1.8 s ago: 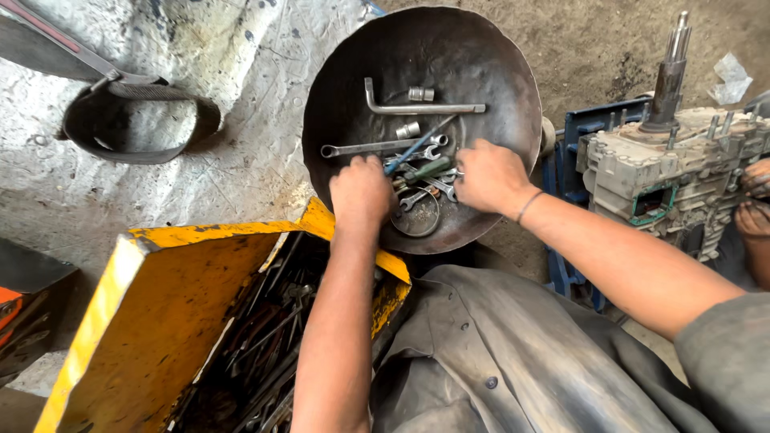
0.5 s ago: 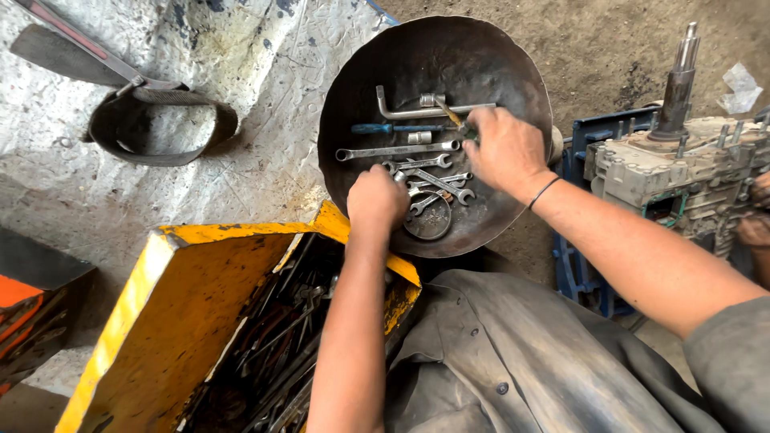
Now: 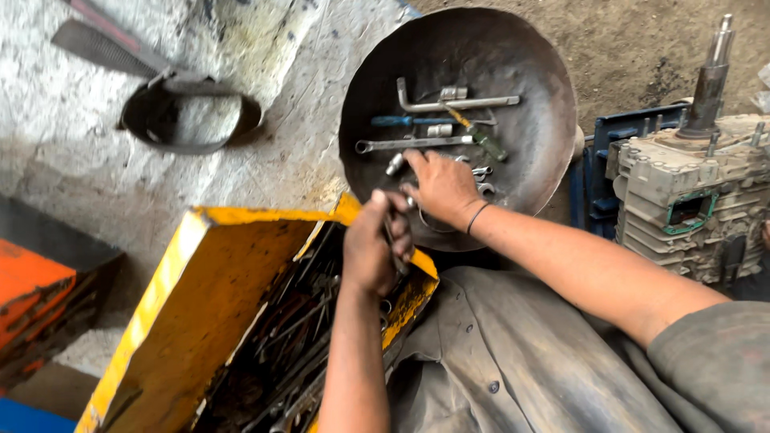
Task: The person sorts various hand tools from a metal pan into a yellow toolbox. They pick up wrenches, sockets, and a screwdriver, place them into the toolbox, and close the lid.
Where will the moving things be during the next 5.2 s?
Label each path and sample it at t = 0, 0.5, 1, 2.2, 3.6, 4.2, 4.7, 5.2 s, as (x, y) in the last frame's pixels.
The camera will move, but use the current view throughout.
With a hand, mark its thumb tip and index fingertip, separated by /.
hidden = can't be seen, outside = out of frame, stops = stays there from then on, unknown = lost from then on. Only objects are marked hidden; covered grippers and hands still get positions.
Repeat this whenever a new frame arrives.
chrome socket: (396, 165) (412, 174) (428, 182) (391, 262) (445, 238) (451, 238) (448, 238) (462, 213)
steel socket extension bar: (396, 235) (400, 286) (381, 301) (378, 316) hidden hidden hidden hidden
left hand: (377, 194)/(401, 206) (411, 278)/(424, 278) (375, 299)/(388, 297) (368, 298)/(370, 285) (425, 261)/(411, 259) (404, 251)/(399, 240) (417, 255)/(404, 244) (411, 281)/(404, 273)
right hand: (405, 189)/(409, 156) (414, 172)/(419, 152) (442, 187)/(438, 170) (396, 275)/(397, 252) (427, 243)/(426, 234) (433, 245)/(432, 237) (426, 246)/(428, 237) (473, 155)/(440, 186)

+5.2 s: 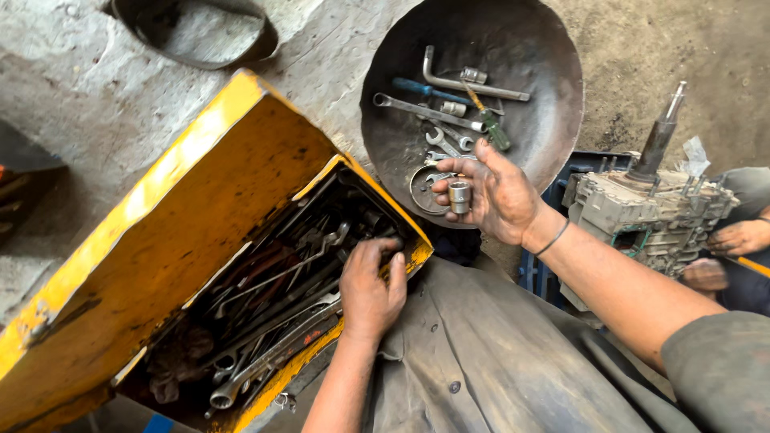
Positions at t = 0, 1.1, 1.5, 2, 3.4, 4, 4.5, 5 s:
long ring spanner: (427, 113) (427, 113) (427, 113) (427, 113) hidden (439, 114) (442, 125) (450, 142)
short chrome socket: (454, 108) (454, 108) (468, 103) (486, 95) (460, 58) stops
left hand: (398, 257)/(392, 247) (398, 262)/(389, 244) (392, 273)/(386, 265) (383, 270)/(376, 267) (383, 260)/(375, 261) (383, 260)/(376, 264) (385, 258)/(378, 261) (386, 255)/(380, 256)
right hand: (484, 138)/(442, 166) (466, 169)/(465, 158) (467, 111)/(452, 98) (477, 102)/(485, 101) (459, 131)/(468, 121) (445, 144)/(460, 129) (459, 144)/(460, 123) (473, 155)/(473, 149)

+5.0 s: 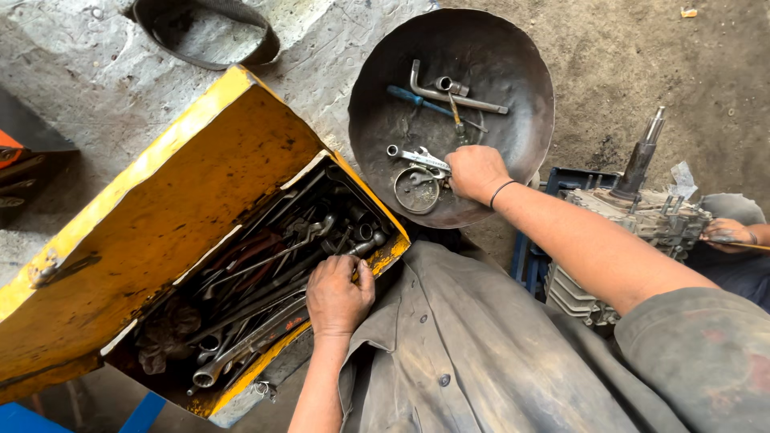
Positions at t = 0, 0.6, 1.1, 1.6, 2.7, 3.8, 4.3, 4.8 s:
long ring spanner: (433, 162) (465, 158) (439, 173) (458, 160) hidden hidden hidden hidden
metal ring band: (416, 190) (431, 171) (438, 178) (443, 185) (382, 250) (129, 366) hidden hidden
bunch of small open-end wrenches: (431, 165) (467, 172) (455, 193) (466, 180) hidden hidden hidden hidden
left hand: (362, 263)/(356, 264) (365, 261)/(358, 263) (407, 218)/(405, 209) (409, 185)/(405, 181) (376, 245)/(373, 233) (133, 366)/(135, 363) outside (240, 354)/(225, 356)
right hand: (455, 176)/(456, 171) (488, 187)/(500, 187) (472, 199)/(479, 195) (482, 197)/(491, 194) unknown

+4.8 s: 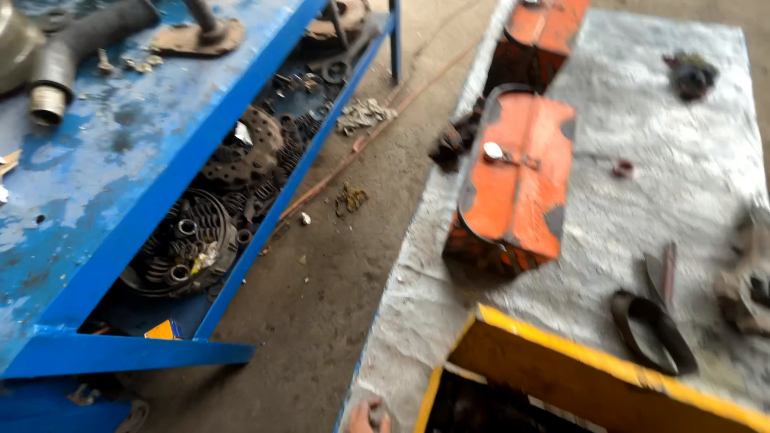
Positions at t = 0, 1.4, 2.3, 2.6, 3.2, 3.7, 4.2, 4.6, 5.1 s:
bunch of small open-end wrenches: hidden outside outside outside outside outside outside outside (469, 402)
left hand: (389, 396)/(379, 379) outside outside outside outside outside outside outside (470, 395)/(470, 394)

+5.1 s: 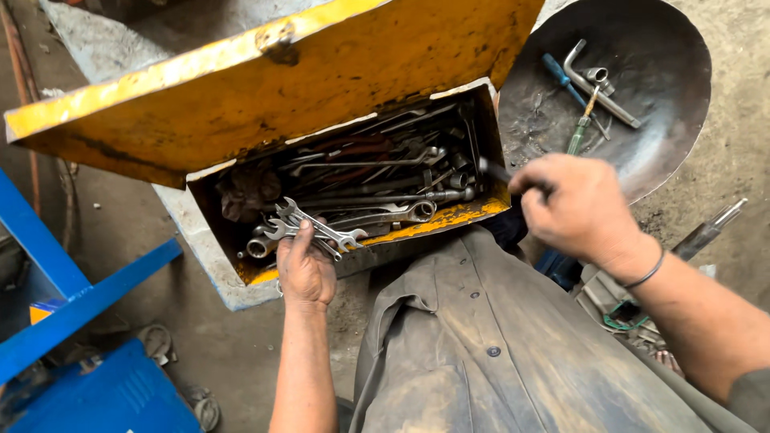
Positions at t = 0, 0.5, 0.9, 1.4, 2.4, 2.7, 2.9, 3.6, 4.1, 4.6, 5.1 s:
bunch of small open-end wrenches: (310, 229) (290, 250) (320, 250) (359, 239) (353, 241) (320, 247) (320, 249) (419, 247) (443, 240) (467, 227) (491, 220)
large open-end wrench: hidden hidden hidden (450, 130) (479, 175) (491, 147) (473, 137) (465, 142) stops
left hand: (305, 224)/(309, 220) (285, 248)/(283, 234) (316, 247)/(313, 237) (352, 231)/(357, 228) (346, 233)/(352, 229) (312, 241)/(316, 233) (314, 246)/(318, 236) (422, 260)/(427, 237) (437, 251)/(442, 240) (480, 271)/(455, 219) (456, 260)/(455, 238)
right hand: (529, 190)/(516, 185) (327, 242)/(321, 213) (440, 203)/(444, 177) (438, 173)/(454, 154) (514, 129)/(484, 153) (479, 144)/(486, 145) (466, 155)/(477, 141) (422, 241)/(408, 232) (432, 234)/(420, 228) (451, 221)/(436, 215) (485, 208)/(474, 211)

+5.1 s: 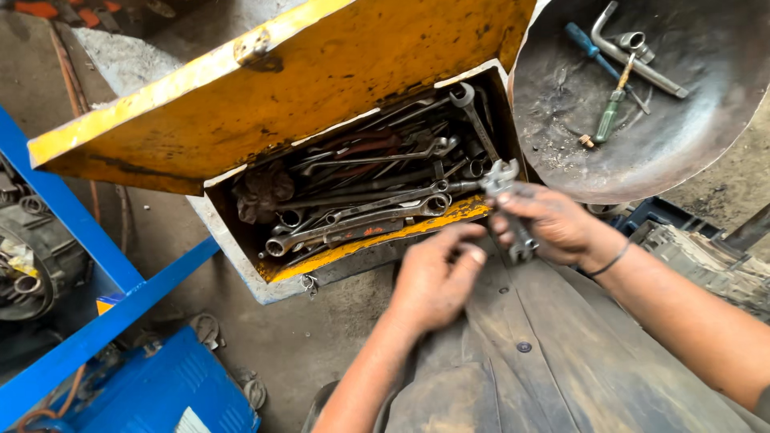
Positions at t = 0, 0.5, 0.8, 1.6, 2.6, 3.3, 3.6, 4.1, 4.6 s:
bunch of small open-end wrenches: (510, 210) (572, 176) (530, 192) (504, 193) (472, 128) (470, 147) stops
dirty cloth bundle: (262, 191) (262, 191) (262, 191) (262, 191) (261, 194) (203, 229) (207, 222) (213, 247) (258, 192)
left hand: (472, 254)/(472, 231) (329, 197)/(325, 184) (339, 163)/(332, 156) (332, 172)/(327, 169) (286, 189)/(267, 175) (192, 245)/(182, 239) (199, 241)/(187, 234) (210, 261)/(199, 257) (275, 199)/(265, 185)
right hand: (504, 198)/(492, 202) (553, 160)/(558, 168) (513, 179)/(515, 183) (489, 195)/(487, 189) (476, 151)/(483, 126) (440, 173)/(440, 141) (311, 216)/(311, 188) (303, 227)/(287, 200) (327, 232)/(313, 219)

